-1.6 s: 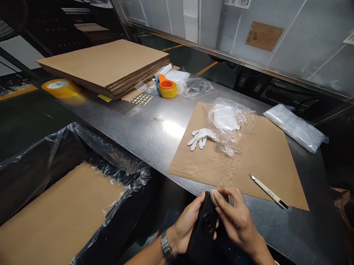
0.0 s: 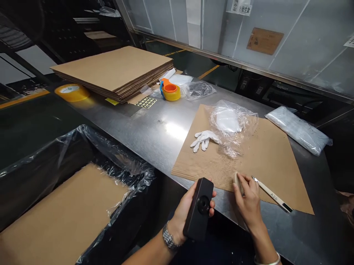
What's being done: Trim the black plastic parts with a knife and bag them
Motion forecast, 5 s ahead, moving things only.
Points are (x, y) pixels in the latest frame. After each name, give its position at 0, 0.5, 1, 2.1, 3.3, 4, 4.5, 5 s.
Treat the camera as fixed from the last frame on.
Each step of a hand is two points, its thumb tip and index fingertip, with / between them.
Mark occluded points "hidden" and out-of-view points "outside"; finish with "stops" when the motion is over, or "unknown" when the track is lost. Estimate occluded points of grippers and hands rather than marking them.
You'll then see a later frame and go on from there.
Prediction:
black plastic housing: (199, 209) (207, 210) (210, 214) (210, 233) (199, 197) (190, 191) stops
beige wedge-shaped rubbing block: (237, 182) (244, 180) stops
cream utility knife: (272, 195) (272, 195) (272, 195) (272, 195) (273, 194) (222, 232) stops
left hand: (203, 181)/(213, 183) (214, 192)/(212, 182) (210, 193)/(217, 196) (212, 209)/(224, 223) (194, 177)/(210, 185) (180, 173)/(198, 179) (176, 175)/(189, 166) (176, 176)/(189, 167)
right hand: (235, 184)/(235, 173) (218, 207)/(218, 188) (220, 208)/(217, 193) (228, 215)/(226, 216) (266, 187)/(267, 190) (224, 235)/(215, 218) (216, 247)/(213, 219) unknown

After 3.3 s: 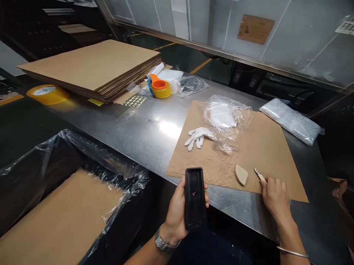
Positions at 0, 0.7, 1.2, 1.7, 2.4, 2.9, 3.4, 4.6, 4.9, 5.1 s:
black plastic housing: (195, 197) (184, 193) (182, 194) (182, 194) (183, 195) (184, 195) (183, 197) (191, 197) stops
cream utility knife: (269, 187) (219, 230) (216, 230) (217, 230) (217, 231) (218, 232) (218, 233) (219, 227) stops
left hand: (188, 177)/(205, 184) (173, 174)/(193, 179) (169, 177)/(183, 166) (169, 178)/(183, 167) (170, 179)/(183, 168) (171, 178)/(183, 167) (169, 184)/(178, 169) (186, 175)/(201, 186) stops
right hand: (263, 180)/(264, 183) (222, 233)/(212, 217) (214, 246)/(210, 218) unknown

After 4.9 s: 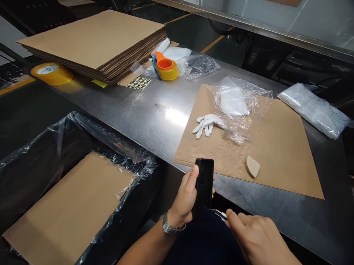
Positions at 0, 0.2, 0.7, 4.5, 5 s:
black plastic housing: (203, 188) (204, 188) (203, 187) (183, 186) (184, 186)
left hand: (198, 164)/(212, 174) (199, 165)/(212, 174) (197, 165)/(209, 165) (160, 188)/(168, 164) (162, 187)/(168, 165)
right hand: (231, 221)/(228, 219) (231, 220)/(228, 219) (225, 219)/(227, 231) unknown

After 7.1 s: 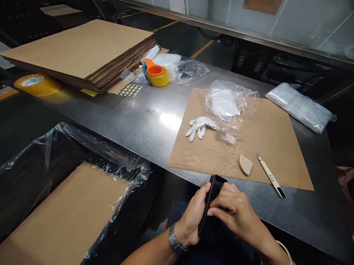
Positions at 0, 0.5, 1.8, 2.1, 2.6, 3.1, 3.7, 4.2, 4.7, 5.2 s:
black plastic housing: (210, 205) (216, 215) (213, 210) (213, 212) (211, 207) (213, 210) (210, 204) (211, 204) (212, 206) (216, 203)
left hand: (210, 185)/(218, 196) (212, 188)/(228, 211) (209, 188)/(223, 204) (210, 188)/(227, 207) (208, 184)/(220, 188) (209, 185)/(226, 206) (205, 182)/(222, 196) (206, 182)/(221, 198) (211, 184)/(217, 195) (217, 187)/(225, 185)
right hand: (207, 210)/(212, 214) (219, 193)/(215, 180) (221, 204)/(222, 198) (226, 182)/(230, 204) (215, 225)/(220, 183) (227, 180)/(227, 197) (216, 228)/(222, 184) (224, 216)/(219, 188) (219, 223)/(215, 190) (223, 194)/(227, 177)

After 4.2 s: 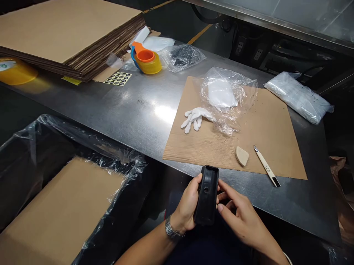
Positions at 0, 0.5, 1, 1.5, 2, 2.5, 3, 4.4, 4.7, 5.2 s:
black plastic housing: (207, 195) (208, 196) (212, 194) (228, 190) (230, 192) (229, 192) (228, 192) (221, 169) (218, 166) (218, 169)
left hand: (202, 174)/(217, 189) (207, 175)/(213, 186) (213, 179)/(222, 176) (217, 196)/(223, 181) (220, 206)/(228, 188) (221, 206)/(228, 188) (220, 200)/(226, 188) (214, 180)/(216, 174) (209, 178)/(211, 170) (210, 180)/(211, 174)
right hand: (219, 206)/(215, 180) (215, 212)/(212, 181) (219, 185)/(224, 168) (235, 179)/(231, 171) (235, 181)/(237, 172) (234, 180)/(237, 171) (232, 183)/(238, 170) (228, 161)/(228, 153) (225, 160)/(228, 149) (223, 163)/(228, 150)

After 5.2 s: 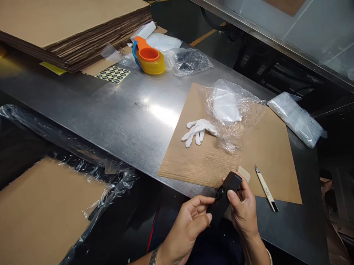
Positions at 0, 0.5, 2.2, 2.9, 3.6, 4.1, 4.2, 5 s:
black plastic housing: (223, 199) (224, 201) (226, 164) (226, 164) (226, 164) (226, 164) (226, 164) (223, 171)
small clear plastic bag: hidden hidden hidden hidden (239, 114) (243, 118) (242, 120) (203, 158)
left hand: (215, 213)/(214, 202) (214, 205)/(215, 205) (206, 145)/(208, 140) (231, 119)/(236, 112) (232, 124)/(235, 123) (240, 118)/(236, 127) (235, 122)/(233, 131) (197, 161)/(197, 166)
right hand: (228, 190)/(232, 173) (227, 192)/(232, 175) (231, 118)/(231, 121) (227, 123)/(228, 120) (250, 110)/(247, 110) (250, 119)/(248, 127) (253, 121)/(248, 125) (230, 181)/(227, 184)

